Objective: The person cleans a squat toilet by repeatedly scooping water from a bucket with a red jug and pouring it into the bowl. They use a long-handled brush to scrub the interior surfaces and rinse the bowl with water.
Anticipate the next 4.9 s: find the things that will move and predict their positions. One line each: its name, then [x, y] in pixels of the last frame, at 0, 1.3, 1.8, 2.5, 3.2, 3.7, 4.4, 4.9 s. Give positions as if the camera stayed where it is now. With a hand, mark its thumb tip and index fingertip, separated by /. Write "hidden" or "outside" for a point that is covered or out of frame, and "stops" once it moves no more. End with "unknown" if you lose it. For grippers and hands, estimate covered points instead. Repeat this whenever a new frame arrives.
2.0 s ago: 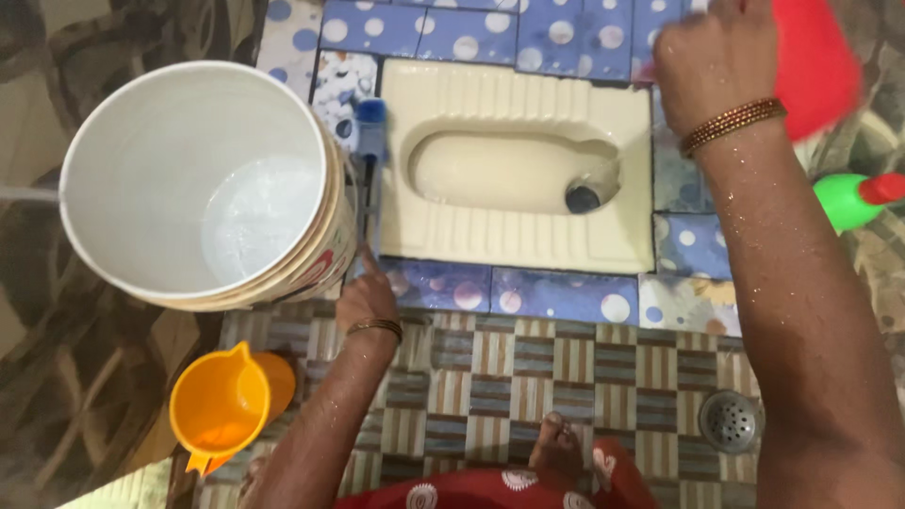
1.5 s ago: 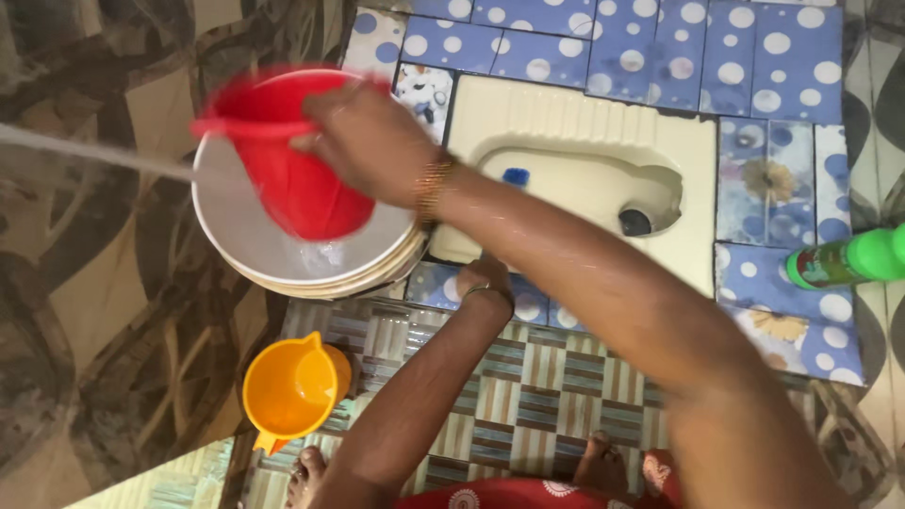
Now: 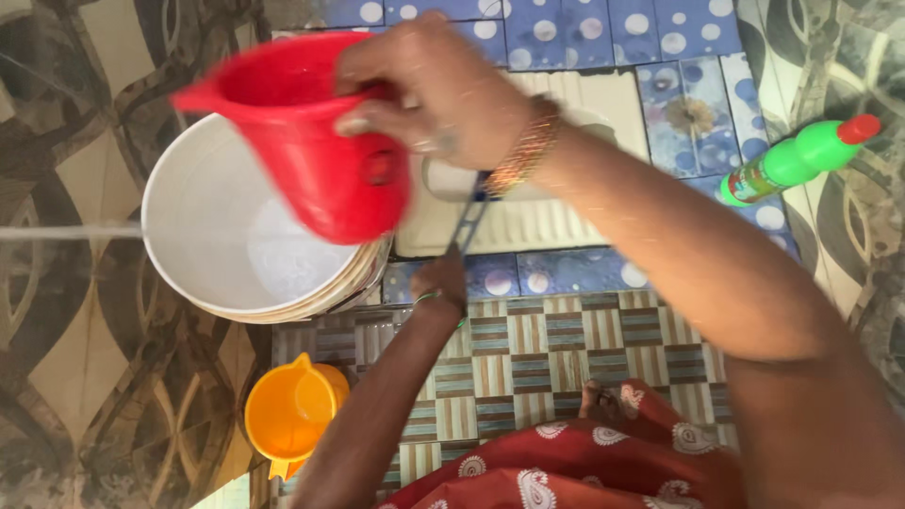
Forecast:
red plastic jug: [318, 139] [708, 97] [714, 86] [705, 83] [704, 77] [696, 81] [669, 97] [527, 75]
blue long-handled toilet brush: [468, 219] [559, 141] [556, 154] [506, 142] [509, 142] [391, 151] [415, 157] [406, 165]
left hand: [451, 257]/[447, 256] [540, 193]/[535, 168] [518, 235]/[518, 219] [491, 221]/[490, 192] [491, 230]/[490, 209] [418, 251]/[409, 222] [429, 240]/[415, 201] [417, 256]/[404, 218]
right hand: [348, 136]/[365, 112] [697, 73]/[713, 51] [695, 54]/[726, 36] [699, 52]/[729, 36] [711, 52]/[740, 38] [708, 55]/[735, 42] [645, 99]/[662, 82] [531, 91]/[539, 75]

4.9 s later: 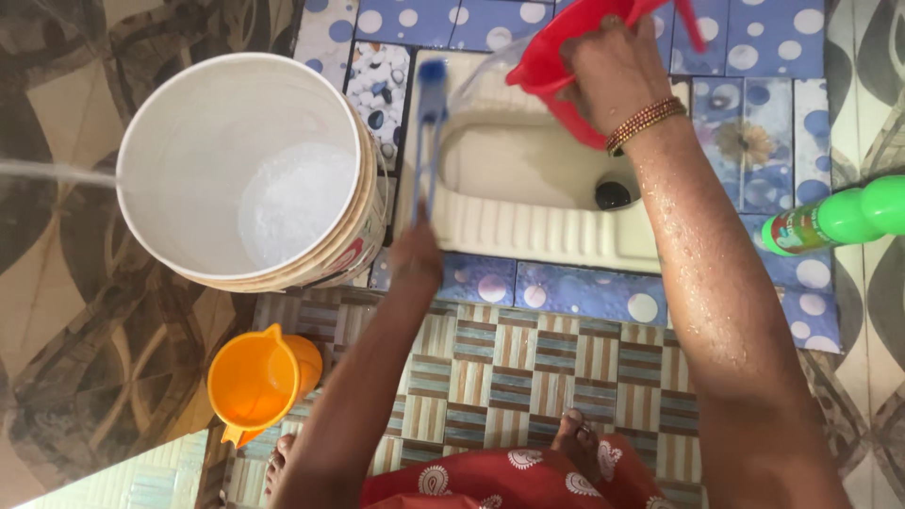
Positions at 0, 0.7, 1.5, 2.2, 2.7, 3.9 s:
red plastic jug: [566, 71] [632, 82] [686, 136] [665, 62] [511, 136] [347, 94]
blue long-handled toilet brush: [427, 148] [459, 215] [488, 217] [516, 185] [408, 42] [490, 121]
left hand: [424, 244]/[417, 204] [436, 302]/[432, 251] [446, 299]/[459, 248] [475, 248]/[482, 211] [404, 175]/[389, 153] [398, 171]/[361, 116]
right hand: [568, 89]/[579, 72] [626, 78]/[643, 61] [617, 180]/[618, 166] [601, 116]/[612, 117] [513, 113]/[525, 114] [488, 190]/[492, 174]

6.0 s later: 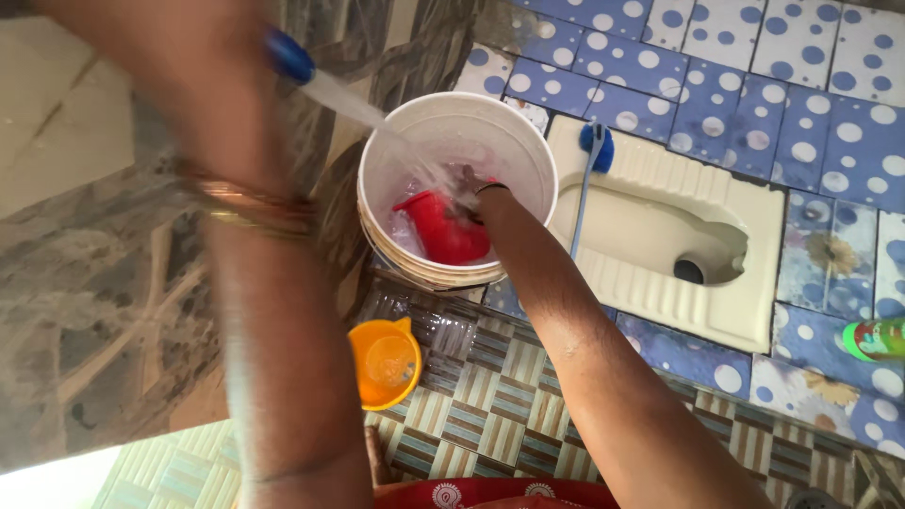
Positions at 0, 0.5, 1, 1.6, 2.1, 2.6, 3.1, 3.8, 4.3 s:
red plastic jug: [445, 226] [463, 191] [750, 213] [761, 285] [801, 333] [825, 347] stops
blue long-handled toilet brush: [585, 191] [585, 191] [585, 191] [598, 208] [655, 219] [741, 223] [743, 237] [710, 220] [564, 175]
large white bucket: [452, 191] [452, 191] [452, 191] [452, 191] [452, 191] [452, 191] [462, 165] [518, 82] [534, 84]
right hand: [446, 220]/[448, 203] [477, 191]/[481, 183] [758, 240]/[774, 231] [773, 331]/[774, 324] [750, 345]/[763, 345] [704, 291]/[697, 269] [729, 298]/[720, 282] [691, 278]/[683, 267] [766, 396]/[791, 364]

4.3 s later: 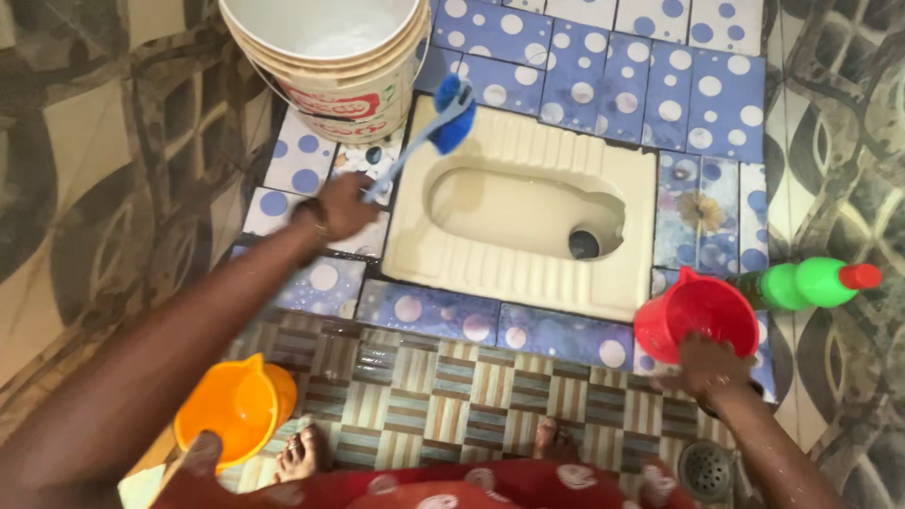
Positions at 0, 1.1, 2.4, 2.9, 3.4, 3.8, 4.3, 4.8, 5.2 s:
red plastic jug: [696, 320] [515, 262] [432, 253] [388, 236] [461, 270] [524, 276] [550, 207] [428, 95] [338, 13]
blue long-handled toilet brush: [410, 148] [368, 147] [413, 187] [425, 192] [664, 237] [728, 230] [683, 238] [483, 170] [578, 193]
left hand: [380, 209]/[374, 192] [340, 214]/[328, 188] [430, 232]/[420, 207] [418, 227]/[412, 211] [469, 325]/[471, 321] [524, 352]/[527, 336] [580, 282]/[577, 269] unknown
right hand: [652, 367]/[677, 329] [544, 303]/[551, 291] [441, 293]/[442, 288] [428, 264]/[419, 257] [681, 295]/[700, 271] [726, 318]/[738, 298] [685, 311]/[694, 281] [519, 240]/[521, 223] [556, 260]/[574, 233]

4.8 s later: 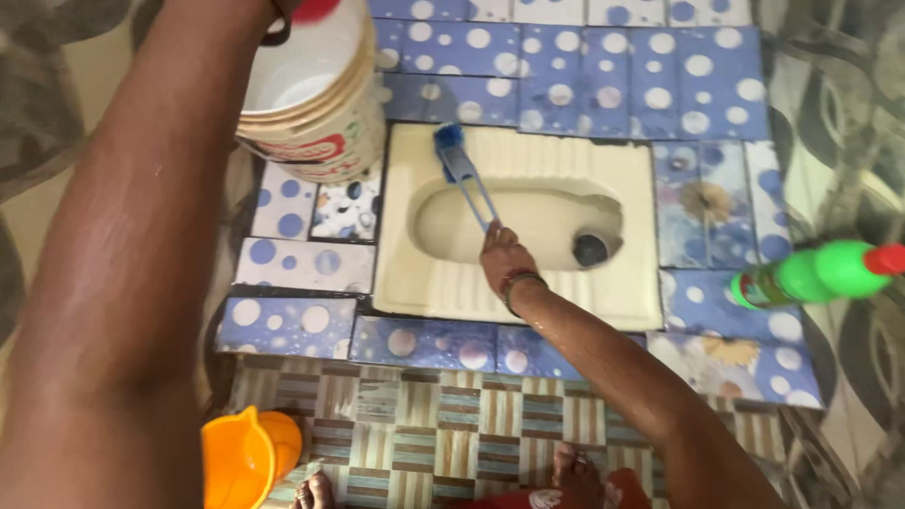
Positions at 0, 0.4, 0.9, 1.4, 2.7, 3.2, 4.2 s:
red plastic jug: [400, 133] [304, 64] [289, 79] [256, 55] [323, 194] [322, 259] [322, 262]
blue long-handled toilet brush: [474, 191] [578, 201] [625, 209] [433, 215] [504, 195] [463, 204] [487, 224]
right hand: [521, 257]/[522, 238] [563, 272]/[578, 242] [614, 288]/[627, 254] [488, 293]/[476, 258] [519, 256]/[525, 235] [487, 266]/[489, 239] [495, 204]/[490, 206]

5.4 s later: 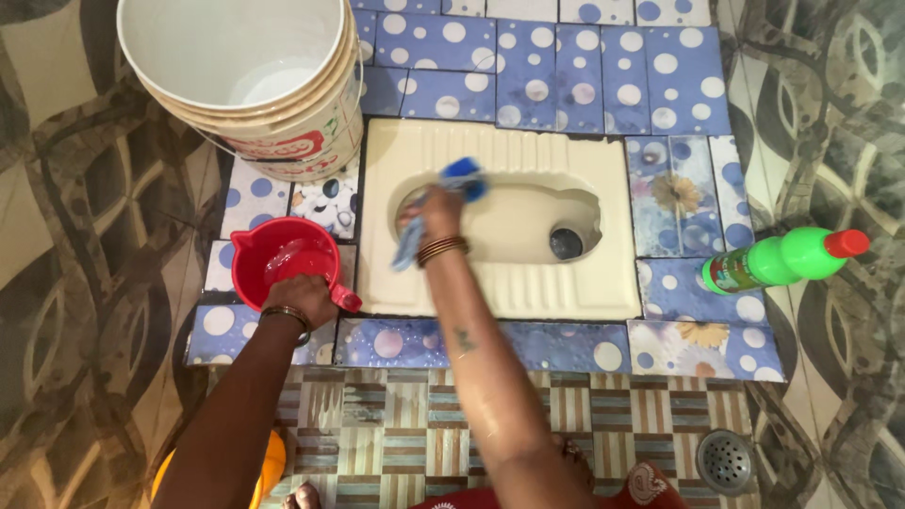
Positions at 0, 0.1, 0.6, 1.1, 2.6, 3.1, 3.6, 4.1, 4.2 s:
blue long-handled toilet brush: [431, 212] [421, 212] [424, 229] [445, 238] [450, 259] [469, 256] [433, 262] [421, 266] [432, 266]
right hand: [440, 186]/[437, 191] [428, 200]/[427, 203] [437, 218]/[432, 224] [451, 230]/[445, 234] [458, 249]/[452, 250] [469, 270]/[467, 267] [438, 275]/[434, 276] [422, 267]/[419, 273] [431, 265]/[428, 274]

